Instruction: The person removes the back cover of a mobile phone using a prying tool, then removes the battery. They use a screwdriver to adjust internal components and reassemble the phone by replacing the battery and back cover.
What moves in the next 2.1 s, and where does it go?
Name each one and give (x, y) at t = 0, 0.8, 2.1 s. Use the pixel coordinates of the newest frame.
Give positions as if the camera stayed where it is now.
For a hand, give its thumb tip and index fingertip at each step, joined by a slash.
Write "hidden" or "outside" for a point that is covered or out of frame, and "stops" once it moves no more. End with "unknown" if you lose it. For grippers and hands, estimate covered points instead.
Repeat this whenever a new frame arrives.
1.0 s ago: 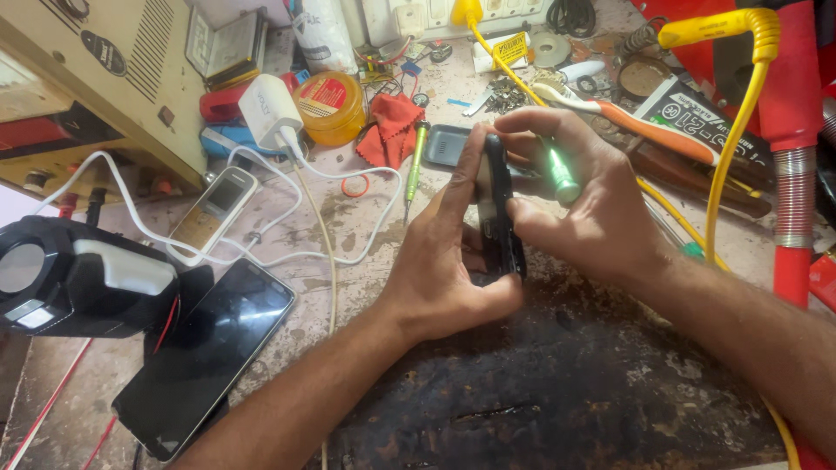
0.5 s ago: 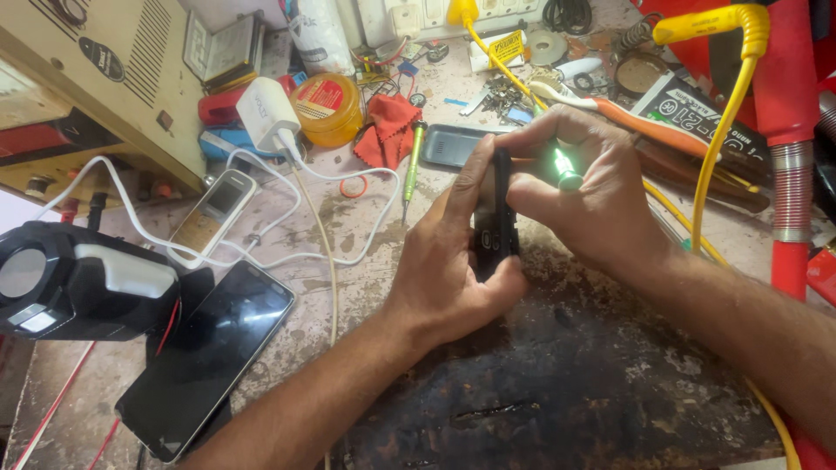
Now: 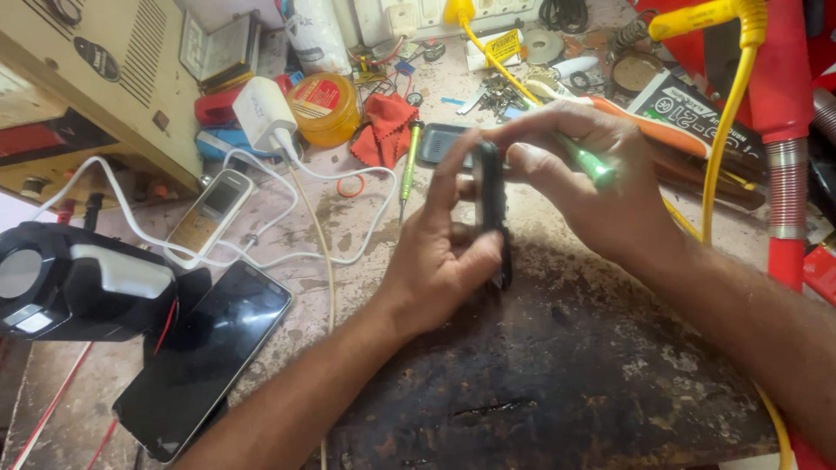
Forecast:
black keypad mobile phone: (492, 209) (440, 186) (458, 146)
green metallic screwdriver: (583, 157) (526, 208) (537, 162)
left hand: (486, 246)/(464, 137) (445, 210)/(383, 117) (446, 204)/(382, 100)
right hand: (518, 158)/(503, 139) (485, 246)/(479, 216) (508, 187)/(472, 168)

